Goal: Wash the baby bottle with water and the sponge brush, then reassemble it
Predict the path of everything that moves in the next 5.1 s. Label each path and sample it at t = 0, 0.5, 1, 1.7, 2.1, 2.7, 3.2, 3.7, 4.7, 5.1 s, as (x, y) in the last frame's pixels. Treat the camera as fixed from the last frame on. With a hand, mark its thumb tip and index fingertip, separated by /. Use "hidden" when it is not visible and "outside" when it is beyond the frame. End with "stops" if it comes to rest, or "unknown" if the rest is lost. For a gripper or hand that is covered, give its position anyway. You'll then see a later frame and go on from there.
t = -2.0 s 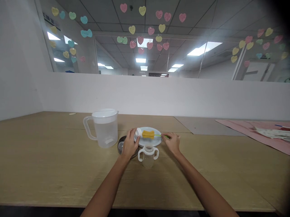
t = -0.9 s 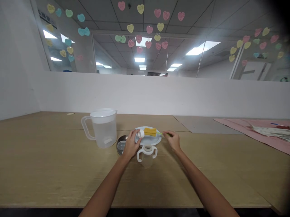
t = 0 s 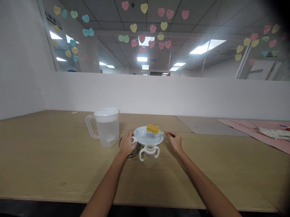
yellow sponge brush with green handle: (158, 131) (158, 131) (158, 131) (159, 130) (162, 130) (159, 136) (156, 137) (166, 136) hidden hidden
clear baby bottle with white handles: (149, 154) (149, 154) (151, 155) (156, 153) (146, 144) (138, 142) (138, 139) (135, 139) (155, 156) (155, 156)
white screw collar ring: (134, 140) (134, 145) (134, 147) (134, 151) stops
left hand: (134, 141)/(134, 137) (136, 145)/(137, 140) (148, 146)/(148, 140) (162, 156)/(154, 140) (152, 146)/(145, 135) (143, 142)/(145, 133) (138, 142)/(146, 133) (141, 142)/(132, 129) (133, 140)/(132, 141) (135, 141)/(134, 143)
right hand: (166, 133)/(165, 133) (166, 133)/(165, 133) (167, 133)/(165, 133) (167, 133)/(166, 132) (170, 131)/(167, 135) (171, 135)/(171, 136) (166, 135)/(167, 136) (173, 140)/(171, 141) (164, 136)/(162, 138) (164, 137)/(162, 138)

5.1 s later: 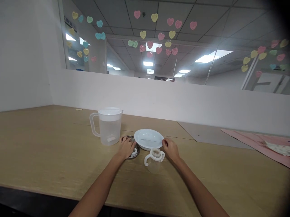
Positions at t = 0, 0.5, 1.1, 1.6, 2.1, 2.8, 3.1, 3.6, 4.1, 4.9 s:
clear nipple with weighted straw: hidden hidden (129, 138) (133, 130) (144, 133) (146, 137) (146, 137) (147, 138) stops
thin wire straw brush: (152, 140) (153, 140) (153, 140) (157, 135) (163, 132) (161, 136) (161, 135) (161, 136) (160, 136) (159, 138)
left hand: (135, 142)/(134, 145) (136, 142)/(132, 146) (131, 138)/(132, 138) (137, 132)/(137, 133) (144, 136)/(146, 136) (145, 140)/(147, 138) (146, 140)/(146, 139) stops
right hand: (164, 141)/(162, 143) (164, 138)/(162, 139) (164, 138)/(163, 138) (169, 136)/(170, 134) (176, 133)/(177, 131) (175, 134)/(176, 132) (175, 133)/(176, 132) (175, 133)/(175, 132) (174, 134)/(174, 133) (170, 135)/(170, 134)

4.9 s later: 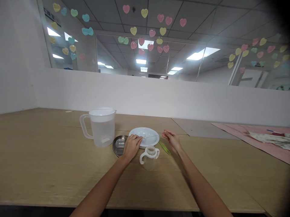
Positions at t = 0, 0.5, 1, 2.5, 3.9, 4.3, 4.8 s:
clear nipple with weighted straw: (143, 139) (142, 135) (142, 135) (149, 134) (138, 139) (137, 130) (138, 133)
left hand: (142, 140)/(143, 139) (141, 138)/(143, 135) (140, 138)/(144, 134) (141, 138)/(146, 134) (140, 138)/(142, 137) (142, 133)/(142, 131) (144, 136)/(144, 134)
right hand: (165, 132)/(165, 131) (163, 132)/(163, 131) (158, 134)/(158, 133) (169, 131)/(170, 127) (164, 134)/(163, 133) (161, 136)/(160, 135) (161, 137)/(159, 136)

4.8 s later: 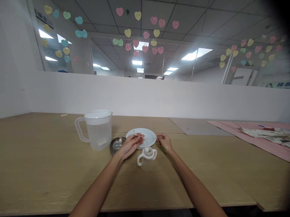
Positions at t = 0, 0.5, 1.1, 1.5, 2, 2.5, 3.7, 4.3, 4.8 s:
white screw collar ring: hidden (124, 153) (124, 153) (124, 153) (125, 146) hidden (147, 139) (146, 145) (146, 146)
clear nipple with weighted straw: (135, 134) (146, 144) (150, 148) (142, 144) (143, 144) (143, 144) (146, 143) (147, 148) (147, 145)
left hand: (140, 136)/(140, 135) (146, 145)/(149, 145) (153, 152)/(155, 145) (142, 145)/(143, 138) (128, 143)/(129, 141) unknown

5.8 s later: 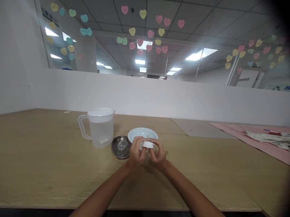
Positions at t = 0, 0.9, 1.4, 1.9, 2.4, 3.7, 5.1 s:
left hand: (145, 146)/(147, 140) (143, 144)/(147, 138) (144, 145)/(147, 145) (145, 144)/(146, 139) (143, 144)/(148, 142) (152, 153)/(144, 132) (151, 151)/(144, 132)
right hand: (152, 148)/(151, 141) (151, 145)/(153, 137) (153, 145)/(152, 141) (152, 145)/(152, 141) (151, 148)/(150, 140) (150, 140)/(149, 139) (151, 144)/(147, 138)

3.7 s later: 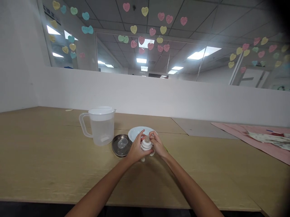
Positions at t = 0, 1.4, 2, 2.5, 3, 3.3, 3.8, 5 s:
clear dome bottle cap: (122, 143) (122, 143) (122, 143) (122, 142) (140, 140) (156, 139) (147, 138) (145, 140)
left hand: (151, 151)/(145, 130) (151, 150)/(145, 130) (149, 151)/(146, 132) (126, 139)/(124, 134) unknown
right hand: (150, 138)/(149, 137) (151, 142)/(147, 136) (144, 144)/(146, 141) (144, 144)/(147, 136) (144, 151)/(146, 140) (151, 144)/(153, 134) (148, 138)/(144, 140) (148, 138)/(143, 141)

